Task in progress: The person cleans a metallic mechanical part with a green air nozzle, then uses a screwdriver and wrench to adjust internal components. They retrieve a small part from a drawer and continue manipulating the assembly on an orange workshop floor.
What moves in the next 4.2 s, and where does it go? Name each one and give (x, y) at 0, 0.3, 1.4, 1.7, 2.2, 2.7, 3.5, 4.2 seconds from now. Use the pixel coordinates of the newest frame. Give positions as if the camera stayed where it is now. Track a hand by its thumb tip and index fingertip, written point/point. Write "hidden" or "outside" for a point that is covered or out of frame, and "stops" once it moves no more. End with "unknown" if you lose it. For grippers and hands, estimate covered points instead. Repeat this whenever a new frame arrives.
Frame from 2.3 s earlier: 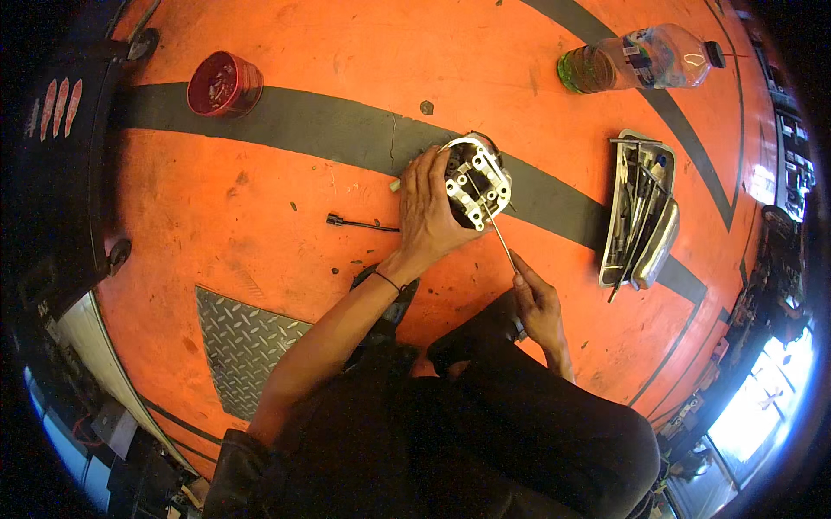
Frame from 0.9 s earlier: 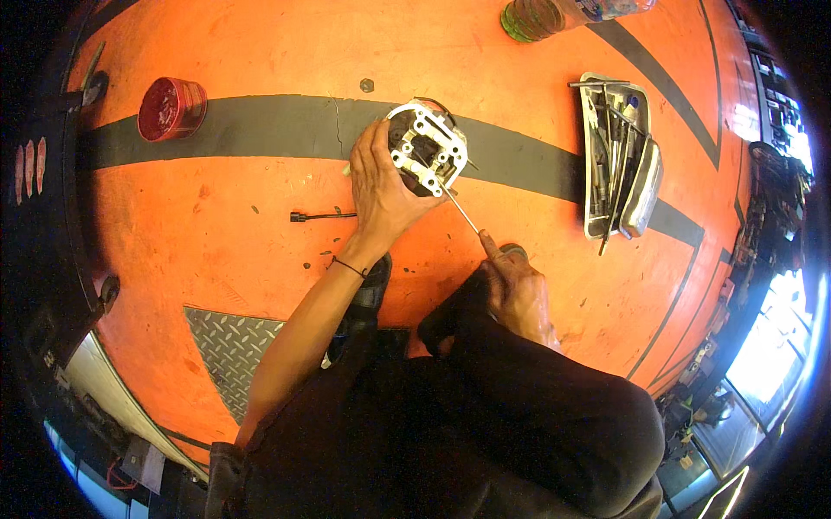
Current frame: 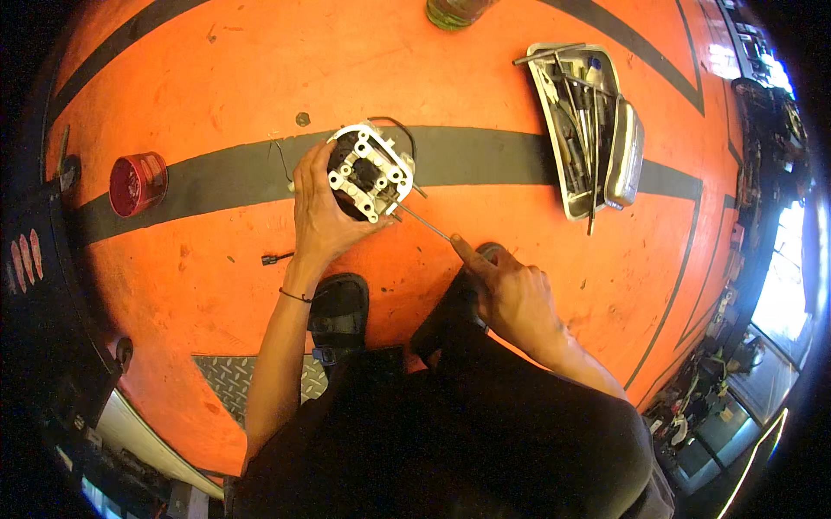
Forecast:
long yellow-handled screwdriver: (448, 239) (428, 237) (449, 267) (460, 267) (476, 225) (482, 243) (470, 271) (523, 229)
small threaded metal sensor: (291, 187) (293, 191) (300, 207) (300, 207) (300, 207) (300, 207) (331, 220) (357, 231)
left hand: (389, 217)/(335, 141) (391, 212)/(329, 141) (358, 209)/(370, 206) (273, 177)/(289, 184) (186, 183)/(207, 185) (268, 168)/(262, 104) (363, 206)/(306, 148) (306, 139)/(304, 127)
right hand: (484, 281)/(460, 237) (455, 286)/(439, 237) (475, 299)/(473, 277) (480, 296)/(480, 277) (498, 275)/(499, 259) (516, 297)/(519, 274) (515, 315)/(517, 294) (562, 257)/(575, 239)

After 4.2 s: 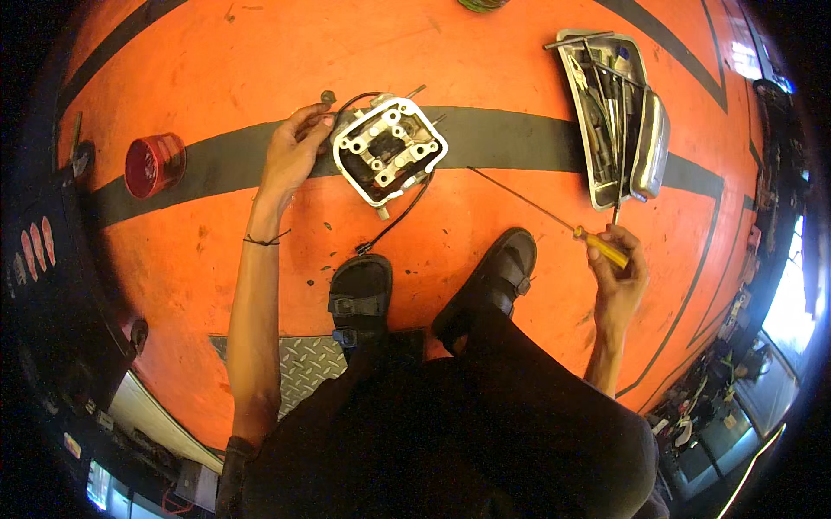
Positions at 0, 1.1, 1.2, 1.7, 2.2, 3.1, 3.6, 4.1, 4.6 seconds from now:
silver engine cylinder head: (390, 151) (388, 147) (388, 149) (389, 151) (387, 152) (365, 125) stops
long yellow-handled screwdriver: (552, 217) (466, 249) (465, 251) (459, 253) (501, 261) (529, 221) (544, 202) stops
small steel tray: (651, 144) (651, 144) (651, 144) (651, 144) (651, 144) (651, 144) (651, 144) (666, 143) (670, 144)
small threaded metal sensor: (383, 213) (382, 213) (382, 213) (377, 213) (422, 161) stops
left hand: (331, 118)/(328, 107) (332, 139)/(337, 136) (332, 137)/(329, 127) (335, 133)/(340, 122) (309, 113)/(303, 109) (375, 97)/(316, 65) (361, 98)/(304, 72) (356, 96)/(295, 75) (351, 97)/(293, 77)
right hand: (589, 247)/(601, 230) (497, 280)/(490, 251) (488, 276)/(479, 247) (478, 278)/(466, 245) (528, 295)/(530, 283) (531, 260)/(538, 250) (604, 190)/(618, 181) (632, 172)/(642, 168) (622, 175)/(639, 169)

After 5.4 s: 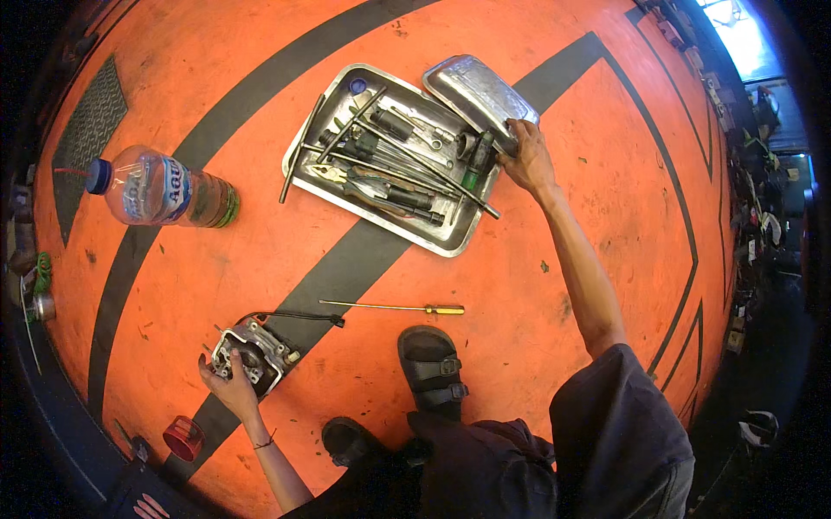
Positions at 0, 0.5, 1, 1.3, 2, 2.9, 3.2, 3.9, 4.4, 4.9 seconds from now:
black tool cabinet door: outside outside outside outside outside outside outside outside (126, 456) outside
left hand: (229, 350)/(202, 354) (229, 352)/(202, 355) (235, 352)/(205, 356) (238, 348)/(201, 353) (237, 344)/(203, 351) (300, 505)/(290, 517) outside outside (285, 507)/(281, 503) (299, 504)/(299, 504)
right hand: (505, 154)/(512, 121) (476, 178)/(473, 163) (442, 198)/(440, 180) (449, 201)/(450, 186) (447, 208)/(445, 191) (211, 393)/(184, 384) outside outside outside/(193, 507) outside

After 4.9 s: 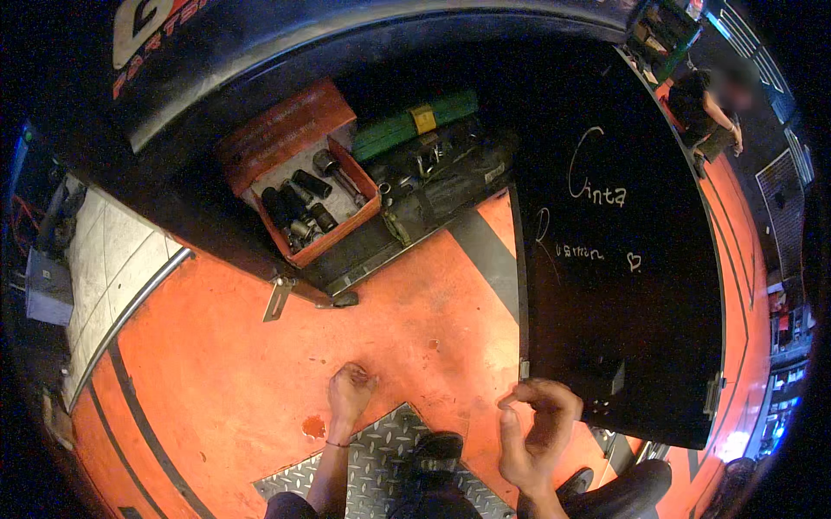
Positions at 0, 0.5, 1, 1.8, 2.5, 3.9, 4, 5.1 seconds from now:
silver combination wrench: hidden hidden hidden (430, 154) (421, 145) (647, 487) (645, 486) (596, 462)
left hand: (377, 381)/(364, 373) (376, 401)/(333, 355) (372, 392)/(333, 354) (424, 243)/(395, 214) (429, 239)/(400, 212) (514, 426)/(523, 399) (517, 418)/(528, 387) (619, 402)/(621, 385)
right hand: (504, 411)/(534, 386) (449, 335)/(460, 317) (425, 188)/(437, 163) (399, 177)/(401, 173) (412, 168)/(418, 168) (659, 469)/(658, 462) (659, 473)/(657, 469) (583, 475)/(583, 465)

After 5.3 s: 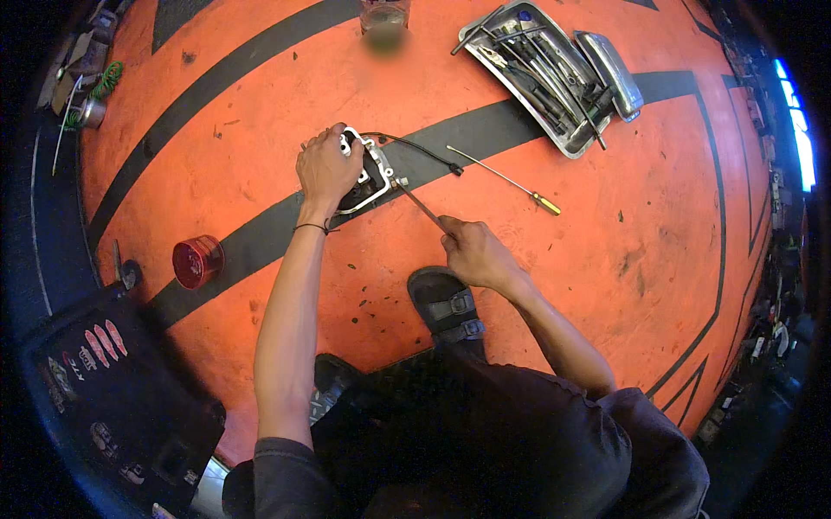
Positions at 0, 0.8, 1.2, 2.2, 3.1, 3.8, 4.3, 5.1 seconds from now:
silver engine cylinder head: (362, 170) (347, 178) (328, 181) (363, 176) (355, 185) (352, 186) (357, 184) (349, 186)
small threaded metal sensor: (401, 182) (401, 182) (401, 181) (402, 180) (404, 192) (401, 196) stops
left hand: (357, 142)/(341, 129) (345, 147)/(331, 135) (353, 145)/(338, 133) (350, 146)/(332, 135) (346, 155)/(338, 139) stops
right hand: (449, 240)/(444, 230) (426, 229)/(442, 224) (387, 186)/(420, 178) (395, 163)/(406, 190) (398, 187)/(404, 190) (398, 190)/(408, 195) (397, 196)/(402, 193) (396, 194)/(401, 199)

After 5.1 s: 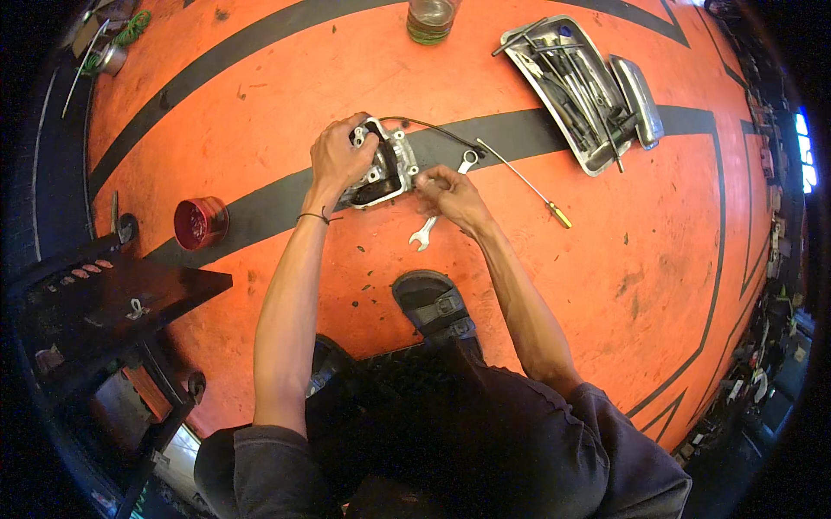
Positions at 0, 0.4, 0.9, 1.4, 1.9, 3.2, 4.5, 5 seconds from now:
small threaded metal sensor: (425, 183) (427, 180) (426, 185) (432, 185) (433, 189) (478, 197) (429, 190) (429, 191)
left hand: (372, 136)/(367, 118) (376, 138)/(370, 118) (377, 137)/(372, 117) (376, 138)/(370, 119) (378, 137)/(372, 118) (476, 193)/(476, 183) (371, 129)/(361, 109) (380, 131)/(361, 112)
right hand: (419, 182)/(423, 187) (422, 186)/(428, 189) (423, 185)/(426, 183) (426, 187)/(430, 184) (438, 187)/(438, 188) (482, 205)/(481, 190) (415, 188)/(414, 201) (409, 187)/(413, 201)

